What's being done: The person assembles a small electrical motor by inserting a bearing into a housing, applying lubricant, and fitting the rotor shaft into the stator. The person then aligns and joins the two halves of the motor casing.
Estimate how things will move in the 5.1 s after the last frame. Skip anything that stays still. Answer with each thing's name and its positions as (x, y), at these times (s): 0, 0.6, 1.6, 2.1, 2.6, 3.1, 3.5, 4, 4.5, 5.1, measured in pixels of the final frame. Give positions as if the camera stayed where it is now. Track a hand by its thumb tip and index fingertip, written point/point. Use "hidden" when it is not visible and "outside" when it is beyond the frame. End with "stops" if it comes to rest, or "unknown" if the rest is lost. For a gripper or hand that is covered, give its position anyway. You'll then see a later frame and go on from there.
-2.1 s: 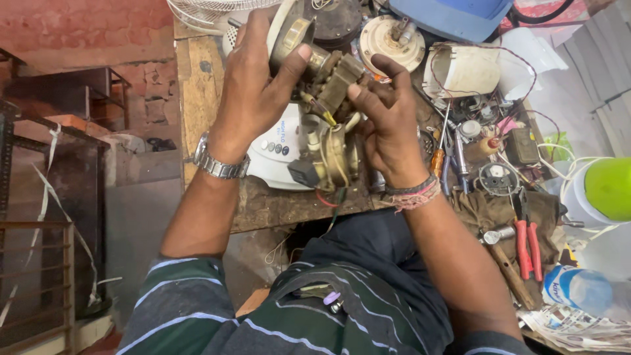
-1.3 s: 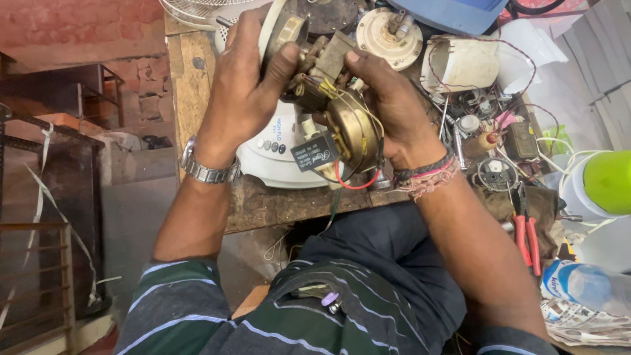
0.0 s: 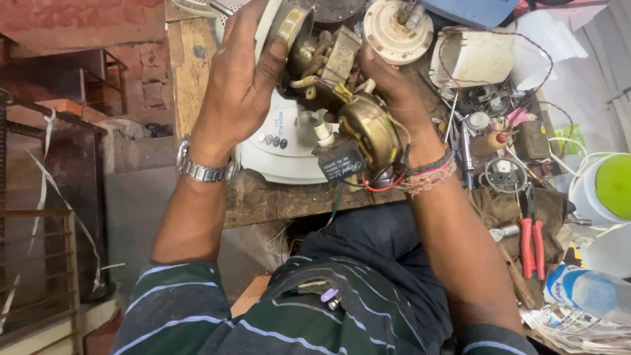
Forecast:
laminated motor stator with windings: (337, 61) (330, 57) (365, 76) (379, 118) (408, 104) (387, 156) (399, 165) (383, 174) (397, 109) (385, 126)
brass-coloured rear motor cover with capacitor: (369, 133) (369, 120) (426, 113) (385, 184) (382, 168) (351, 195) (350, 197) (356, 195) (364, 193) (366, 199)
fan front motor housing with rotor shaft: (289, 34) (278, 37) (267, 34) (277, 49) (283, 45) (288, 48) stops
left hand: (281, 47)/outside (303, 79)/outside (305, 82)/(289, 44) (328, 121)/(339, 110) (320, 118)/(324, 118) (328, 153)/(351, 136) (346, 164)/(372, 145) (362, 213)/(391, 114) (404, 169)/(372, 68) (332, 119)/(205, 43)
right hand: (365, 47)/(330, 48) (359, 39)/(339, 44) (402, 81)/(379, 47) (403, 148)/(388, 83) (418, 135)/(431, 88) (376, 184)/(418, 143) (383, 192)/(426, 167) (391, 201)/(403, 178) (401, 172)/(430, 86) (412, 144)/(386, 123)

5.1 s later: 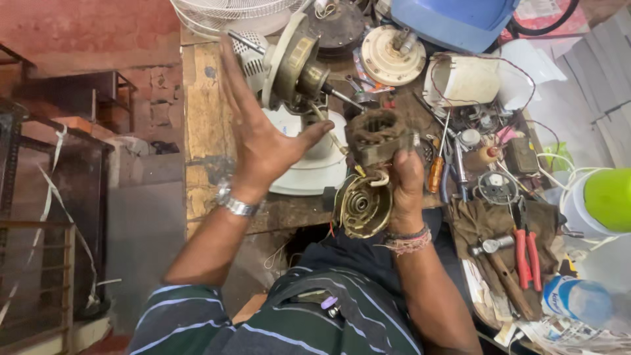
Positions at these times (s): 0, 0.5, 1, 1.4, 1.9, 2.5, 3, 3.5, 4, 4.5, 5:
laminated motor stator with windings: (380, 138) (354, 112) (333, 88) (318, 81) (316, 72) (313, 67) (320, 64) (325, 68) (328, 68) (325, 67) (322, 68)
brass-coloured rear motor cover with capacitor: (363, 206) (380, 179) (373, 153) (362, 140) (362, 133) (357, 133) (363, 132) (373, 131) stops
fan front motor housing with rotor shaft: (293, 65) (294, 63) (294, 61) (291, 62) (287, 53) (286, 53) (288, 51) (292, 58) stops
left hand: (331, 130)/(220, 60) (323, 122)/(255, 63) (310, 125)/(272, 63) (302, 118)/(276, 71) (309, 99)/(277, 37) (309, 95)/(286, 31) (290, 91)/(286, 33) (314, 112)/(290, 31) (291, 90)/(289, 27) (285, 81)/(289, 34) (290, 87)/(288, 36)
right hand: (405, 153)/(381, 136) (384, 102)/(363, 102) (358, 66)/(351, 78) (340, 58)/(335, 70) (331, 46)/(333, 63) (324, 60)/(325, 56) (312, 109)/(331, 39) (321, 100)/(337, 32) (327, 106)/(336, 32) (321, 105)/(333, 33) (315, 105)/(332, 25)

